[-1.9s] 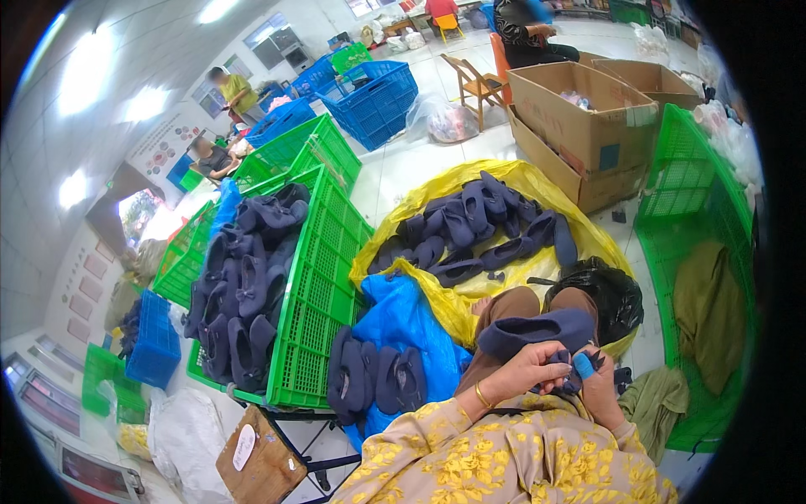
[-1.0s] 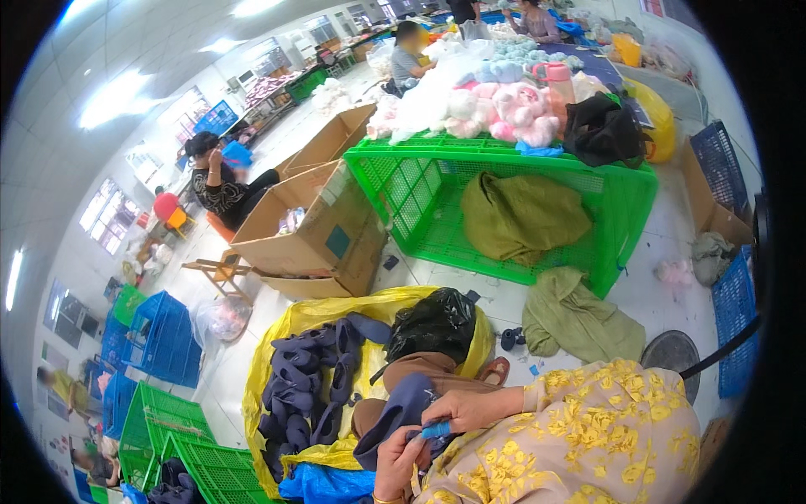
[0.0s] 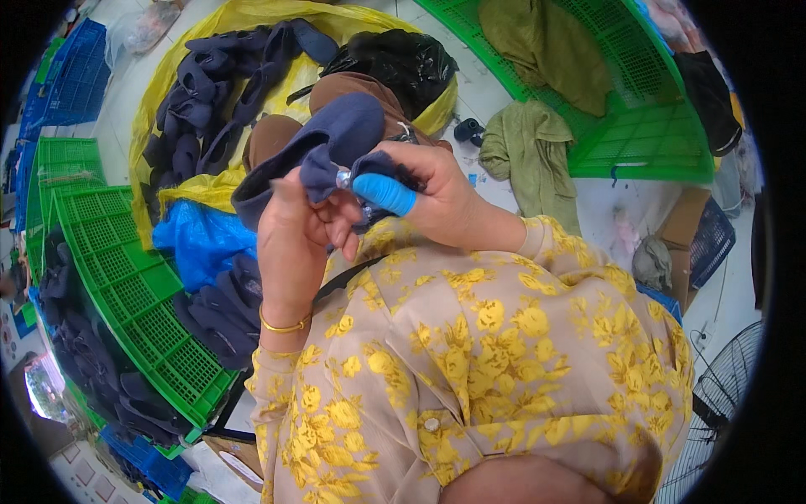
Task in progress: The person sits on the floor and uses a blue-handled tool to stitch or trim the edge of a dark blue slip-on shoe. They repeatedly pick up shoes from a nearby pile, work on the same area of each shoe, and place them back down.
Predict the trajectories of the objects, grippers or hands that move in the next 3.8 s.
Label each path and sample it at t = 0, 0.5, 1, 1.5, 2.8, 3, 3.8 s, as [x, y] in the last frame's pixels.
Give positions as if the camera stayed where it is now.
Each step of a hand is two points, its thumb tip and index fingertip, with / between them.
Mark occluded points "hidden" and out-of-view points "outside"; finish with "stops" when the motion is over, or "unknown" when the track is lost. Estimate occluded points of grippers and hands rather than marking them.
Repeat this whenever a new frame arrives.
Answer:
navy fabric bow with silver centre: [343, 178] [333, 206] [336, 229] [336, 232] [352, 230] [354, 232] [375, 236]
black thread snips: hidden [446, 128] [417, 210] [411, 223] [410, 222] [411, 225] hidden
left hand: [289, 176]/[338, 177] [330, 216]/[317, 196] [323, 244]/[320, 231] [322, 244]/[317, 236] [343, 240]/[338, 228] [341, 242]/[339, 229] [356, 248]/[362, 229]
right hand: [365, 187]/[350, 187] [415, 148]/[408, 127] [422, 208]/[377, 202] [424, 213]/[369, 205] [414, 228]/[366, 218] [411, 229]/[370, 221] [396, 240]/[381, 218]

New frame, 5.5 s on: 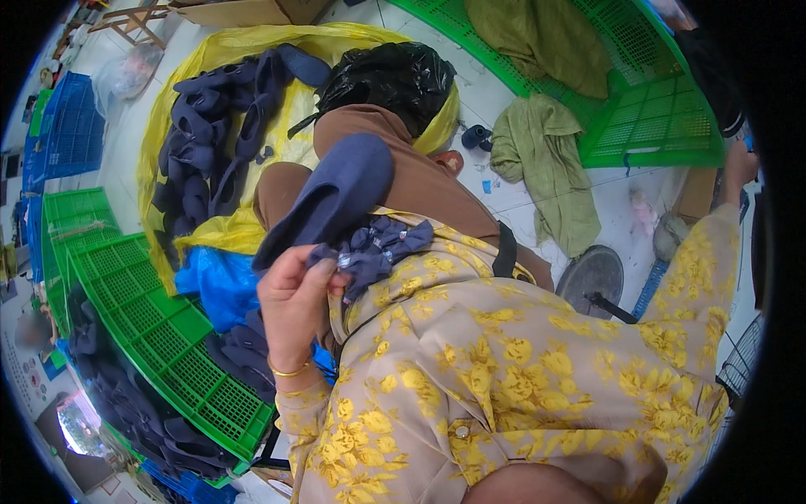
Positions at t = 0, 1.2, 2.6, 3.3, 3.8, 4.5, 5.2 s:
dark blue slip-on shoe: [326, 199] [336, 226] [339, 222] [337, 216] [333, 223] [331, 223] [327, 218]
navy fabric bow with silver centre: [343, 262] [363, 216] [364, 210] [357, 211] [350, 232] [349, 233] [343, 228]
black thread snips: hidden [409, 192] [403, 194] [399, 204] [396, 216] [391, 235] [380, 234]
left hand: [325, 258]/[328, 253] [337, 236]/[344, 231] [341, 227]/[349, 225] [351, 210]/[352, 228] [345, 234]/[348, 239] [340, 236]/[349, 228] [335, 236]/[339, 233]
right hand: [729, 119]/[732, 118] [381, 215]/[383, 213] [381, 206]/[394, 211] [378, 217]/[385, 226] [393, 235]/[386, 229] [384, 242]/[379, 234] [380, 237]/[367, 224]

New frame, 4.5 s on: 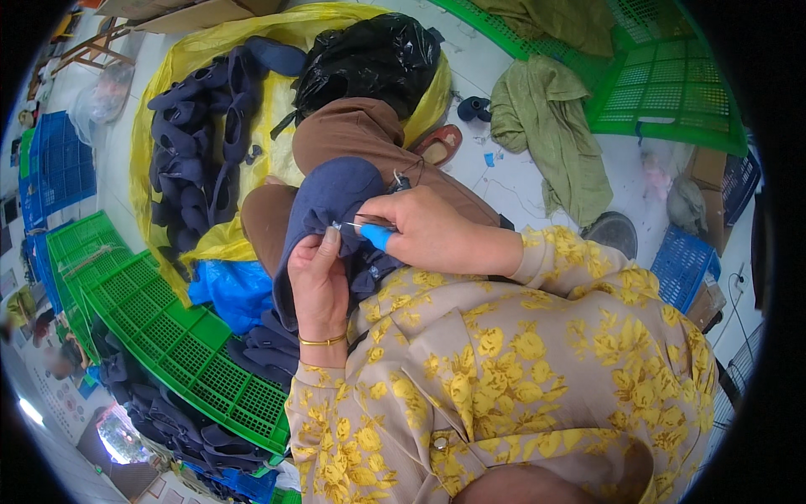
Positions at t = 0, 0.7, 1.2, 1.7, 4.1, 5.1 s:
dark blue slip-on shoe: [317, 219] [312, 216] [312, 216] [312, 219] [294, 255] [295, 264]
navy fabric bow with silver centre: [336, 226] [329, 223] [327, 226] [331, 228] [328, 264] [347, 268]
black thread snips: [375, 223] [365, 223] [365, 228] [364, 225] hidden [352, 275]
sewing needle with dark thread: [353, 224] [339, 220] hidden hidden [329, 259] hidden
left hand: [328, 231]/[336, 221] [322, 232]/[325, 229] [318, 236]/[322, 229] [328, 237]/[328, 216] [320, 265]/[325, 255] [341, 257]/[335, 262]
right hand: [369, 231]/[364, 224] [366, 226]/[350, 216] [363, 230]/[353, 218] [357, 229]/[353, 207] [369, 258]/[351, 252] [369, 258]/[364, 251]

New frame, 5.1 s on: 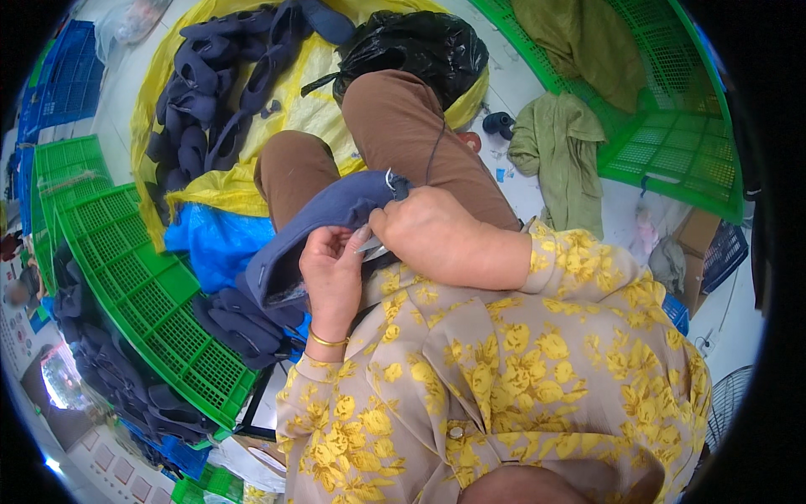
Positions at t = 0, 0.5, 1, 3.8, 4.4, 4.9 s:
dark blue slip-on shoe: [312, 224] [313, 222] [317, 218] [334, 223] [327, 216] [322, 217]
navy fabric bow with silver centre: [366, 242] [373, 223] [380, 218] [390, 198] [387, 204] hidden
black thread snips: [374, 249] [388, 220] [398, 202] hidden [396, 160] [385, 163]
left hand: [364, 229]/[355, 233] [357, 228]/[356, 226] [360, 220]/[370, 216] [377, 199]/[386, 190] [390, 201]/[394, 201] [387, 206]/[394, 202]
right hand: [396, 236]/[393, 229] [405, 212]/[386, 210] [411, 201]/[382, 205] [639, 302]/[677, 329] [396, 218]/[378, 210] [403, 212]/[382, 212]

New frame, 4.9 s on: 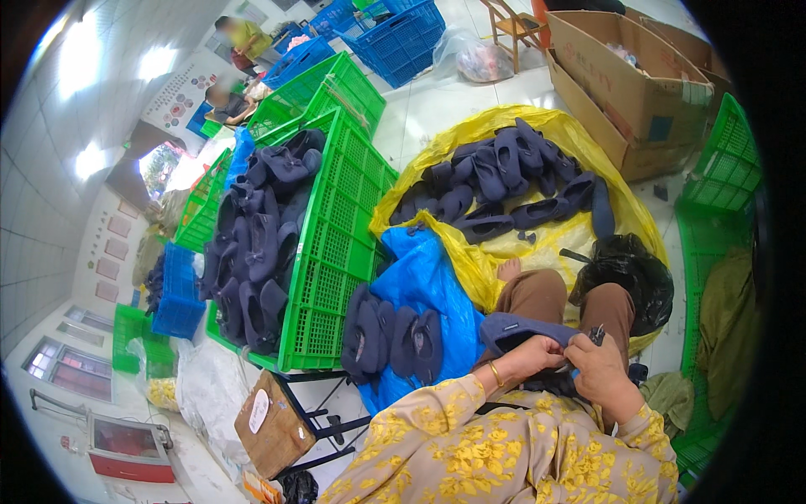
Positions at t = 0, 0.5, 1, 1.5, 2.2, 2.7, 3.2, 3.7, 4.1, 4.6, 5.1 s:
dark blue slip-on shoe: [529, 333] [525, 332] [526, 333] [517, 335] [543, 282] [515, 313] [545, 306] [562, 322] [582, 330] stops
black thread snips: [596, 335] [582, 339] [584, 343] [584, 331] [589, 339] hidden hidden hidden hidden [607, 350] [617, 331]
left hand: [565, 360]/[570, 361] [551, 366]/[561, 363] [556, 365]/[565, 362] [558, 365]/[567, 356] [527, 334]/[529, 327] [485, 348]/[488, 336] [510, 339]/[518, 330] [527, 351]/[538, 344] [540, 360]/[551, 352] [547, 363]/[551, 354] [553, 364]/[558, 358]
right hand: [579, 368]/[573, 359] [564, 371]/[557, 363] [564, 372]/[559, 364] [557, 363]/[549, 349] [568, 339]/[569, 341] unknown

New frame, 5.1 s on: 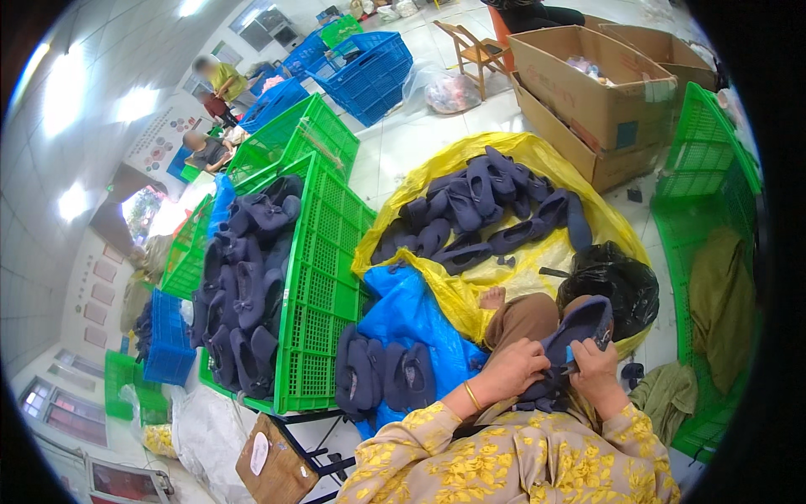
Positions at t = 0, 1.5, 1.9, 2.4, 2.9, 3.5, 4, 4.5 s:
navy fabric bow with silver centre: [550, 373] [537, 370] [538, 370] [532, 371] [531, 372] [528, 376] stops
black thread snips: [603, 340] [581, 359] [574, 365] [565, 373] [554, 381] [550, 393] [546, 390] hidden
left hand: [542, 374]/[547, 367] [541, 370]/[537, 361] [533, 372]/[534, 361] [518, 376]/[525, 362] [518, 374]/[523, 367] stops
right hand: [577, 361]/[576, 351] [566, 360]/[571, 372] [576, 349]/[580, 362] [586, 348]/[588, 349] [559, 385]/[550, 371] [560, 396]/[544, 375] [555, 394]/[540, 374] [548, 393]/[541, 381]

